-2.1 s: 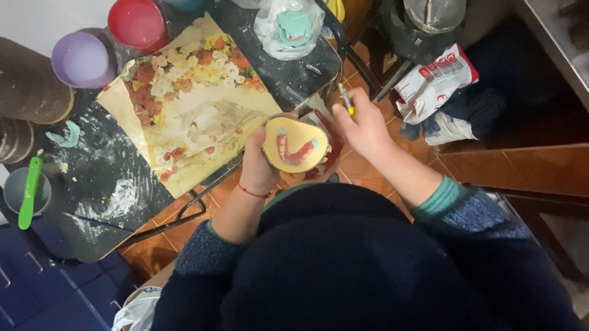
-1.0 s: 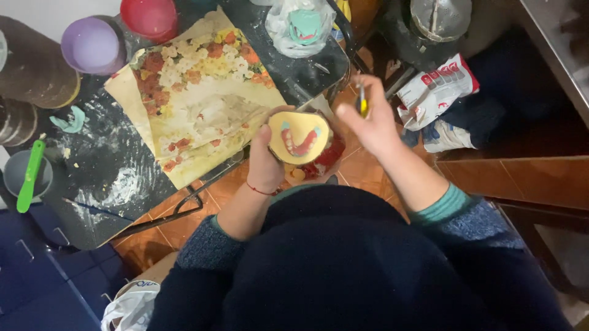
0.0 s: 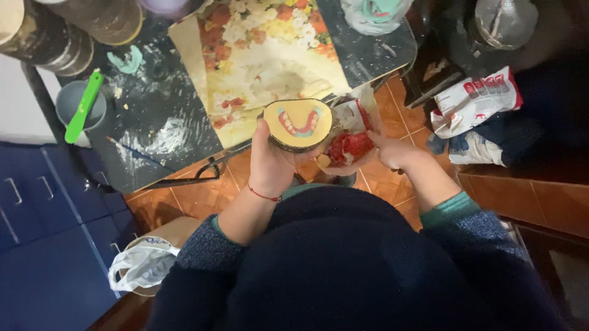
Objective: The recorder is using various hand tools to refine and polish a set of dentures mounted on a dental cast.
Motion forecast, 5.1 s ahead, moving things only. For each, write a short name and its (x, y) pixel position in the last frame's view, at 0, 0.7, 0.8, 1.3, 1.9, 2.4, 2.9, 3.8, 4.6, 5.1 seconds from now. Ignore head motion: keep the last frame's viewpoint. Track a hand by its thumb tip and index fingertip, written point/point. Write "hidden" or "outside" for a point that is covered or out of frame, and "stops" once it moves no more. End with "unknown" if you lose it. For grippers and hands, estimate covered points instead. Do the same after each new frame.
metal flask with yellow cast and denture: (297, 124) (224, 144) (201, 170) outside outside outside outside outside outside outside
yellow-handled knife: (349, 122) (316, 117) (312, 116) (263, 143) outside hidden hidden hidden hidden hidden
left hand: (257, 117)/(295, 102) (244, 176)/(224, 136) (222, 198)/(199, 162) outside outside outside outside outside outside outside
right hand: (383, 153)/(368, 130) (368, 145)/(360, 121) (348, 125)/(340, 107) (279, 95)/(274, 88) (174, 244)/(188, 234) outside outside outside outside outside

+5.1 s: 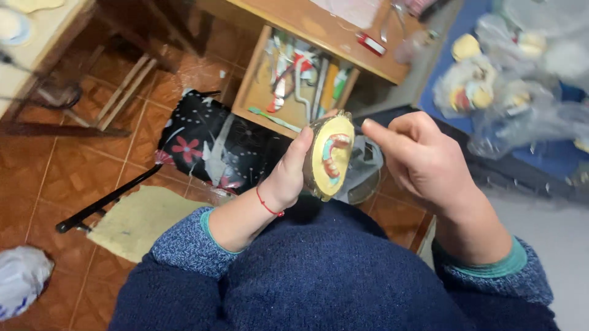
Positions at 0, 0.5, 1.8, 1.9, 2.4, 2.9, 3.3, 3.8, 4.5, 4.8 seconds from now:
metal flask with yellow cast and denture: (330, 155) (403, 231) (402, 236) (401, 236) (420, 234) (442, 220) (443, 219) (435, 215) (440, 215) (447, 223)
flat metal carving tool: (359, 128) (440, 243) (452, 244) (453, 245) (447, 243) (480, 249) (477, 258) (470, 253) (480, 250) (472, 254)
left hand: (306, 126)/(342, 121) (409, 213)/(424, 191) (416, 218)/(427, 210) (415, 216)/(426, 208) (426, 222)/(435, 198) (444, 256)/(441, 187) (442, 266)/(432, 177) (439, 263)/(426, 177) (440, 262)/(430, 170) (443, 267)/(440, 179)
right hand: (392, 150)/(371, 123) (442, 249)/(469, 251) (439, 249)/(471, 257) (438, 247)/(470, 256) (452, 248)/(481, 254) (484, 262)/(491, 254) (485, 270)/(494, 269) (475, 265)/(486, 270) (490, 265)/(497, 264) (482, 266)/(493, 266)

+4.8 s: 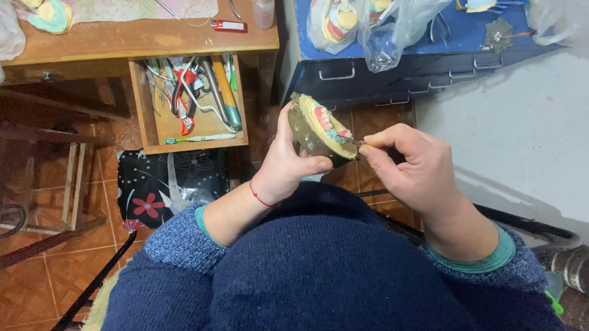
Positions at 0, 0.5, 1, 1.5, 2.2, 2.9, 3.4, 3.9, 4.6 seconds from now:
metal flask with yellow cast and denture: (323, 129) (324, 129) (326, 131) (327, 131) (355, 139) (343, 147) (332, 134) (333, 140) (332, 143)
flat metal carving tool: (352, 142) (356, 144) (357, 140) (359, 145) (410, 147) (400, 122) (372, 137) stops
left hand: (329, 165)/(308, 97) (331, 166)/(311, 96) (333, 169)/(311, 95) (337, 170)/(311, 97) (364, 159)/(333, 110) (315, 127)/(357, 119) (304, 151)/(329, 91) (306, 160)/(332, 99) (307, 158)/(334, 103)
right hand: (365, 147)/(372, 141) (363, 150)/(372, 146) (369, 147)/(379, 141) (371, 150)/(378, 146) (402, 153)/(391, 149) (384, 138)/(371, 128) (384, 141)/(391, 145) (382, 143)/(391, 149) (386, 143)/(396, 150)

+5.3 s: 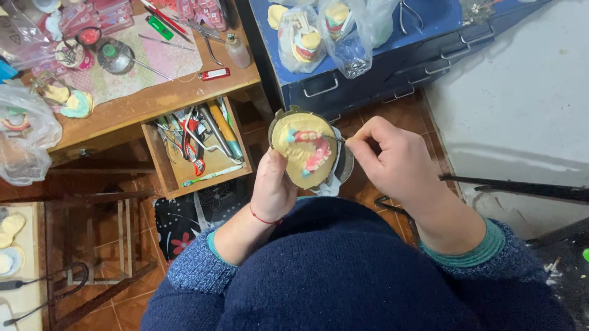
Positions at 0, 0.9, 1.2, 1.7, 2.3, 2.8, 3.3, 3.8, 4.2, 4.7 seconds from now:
metal flask with yellow cast and denture: (304, 148) (313, 169) (315, 173) (313, 174) (271, 174) (182, 212) (147, 231) (151, 212) (147, 211) (151, 200)
flat metal carving tool: (337, 139) (350, 148) (354, 151) (370, 119) (357, 153) (203, 86) (139, 43) (147, 41) stops
thin rubber band: (186, 74) (186, 74) (186, 74) (186, 74) (186, 74) (186, 74) (180, 71) (174, 68) (198, 126) hidden
left hand: (273, 152)/(304, 128) (286, 140)/(321, 149) (291, 141)/(327, 156) (285, 142)/(325, 152) (251, 159)/(274, 156) (155, 217)/(177, 200) (119, 238)/(138, 216) (123, 217)/(143, 199) (120, 214)/(147, 197) (123, 198)/(155, 185)
right hand: (355, 134)/(364, 135) (375, 142)/(385, 144) (361, 153)/(371, 152) (380, 121)/(387, 125) (372, 158)/(368, 152) (226, 88)/(225, 81) (172, 56)/(174, 55) (188, 70)/(193, 67) (213, 130)/(211, 124) (312, 160)/(311, 151)

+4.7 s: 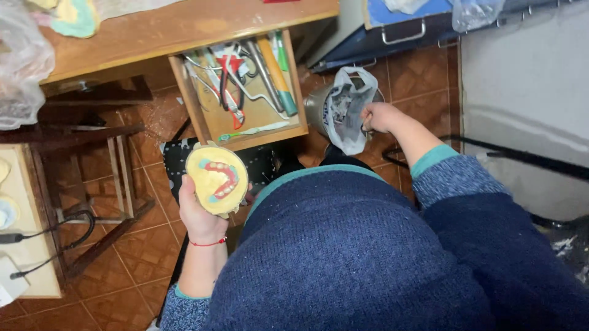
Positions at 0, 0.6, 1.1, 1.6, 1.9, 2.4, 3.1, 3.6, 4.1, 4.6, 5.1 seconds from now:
metal flask with yellow cast and denture: (217, 179) (217, 171) (211, 177) (163, 124) (132, 56) (104, 46) (93, 38) (141, 50) (148, 41) (149, 45) (151, 45)
wooden drawer with tools: (239, 90) (239, 90) (232, 69) (211, 43) hidden hidden hidden hidden hidden hidden hidden
left hand: (182, 176)/(217, 157) (179, 170)/(210, 147) (173, 190)/(187, 162) (121, 131)/(143, 104) (82, 38)/(104, 10) (69, 48)/(82, 14) (57, 43)/(59, 2) (111, 57)/(114, 14) (126, 52)/(131, 7) (126, 55)/(131, 13) (129, 56)/(133, 12)
right hand: (364, 130)/(363, 119) (314, 144)/(313, 142) (288, 127)/(277, 109) (266, 77)/(254, 32) (201, 7)/(204, 2) outside outside outside (172, 14)/outside outside outside

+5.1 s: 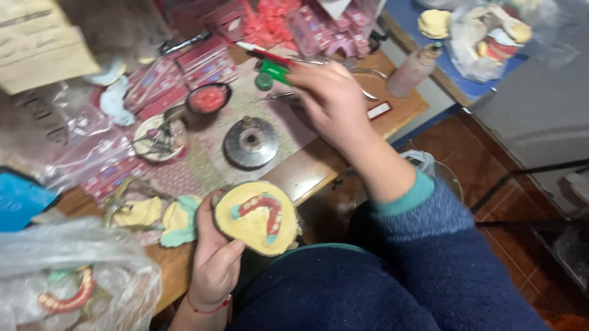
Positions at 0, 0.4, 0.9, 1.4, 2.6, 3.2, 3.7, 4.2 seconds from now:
metal flask with yellow cast and denture: (257, 217) (258, 213) (253, 206) (248, 206) (270, 211) (279, 215) (276, 231) (242, 217)
plastic alcohol torch bottle: (412, 72) (413, 65) (290, 148) (389, 73) (385, 90) stops
left hand: (241, 243)/(225, 189) (240, 238)/(224, 183) (239, 236)/(221, 181) (240, 239)/(213, 185) (279, 238)/(238, 206) (288, 245)/(229, 193) (236, 237)/(293, 217) (237, 246)/(259, 203)
right hand: (301, 91)/(295, 75) (399, 81)/(421, 61) (290, 166)/(303, 131) (381, 85)/(405, 61) (289, 210)/(290, 154) (317, 180)/(292, 182) (318, 130)/(307, 121) (316, 122)/(312, 114)

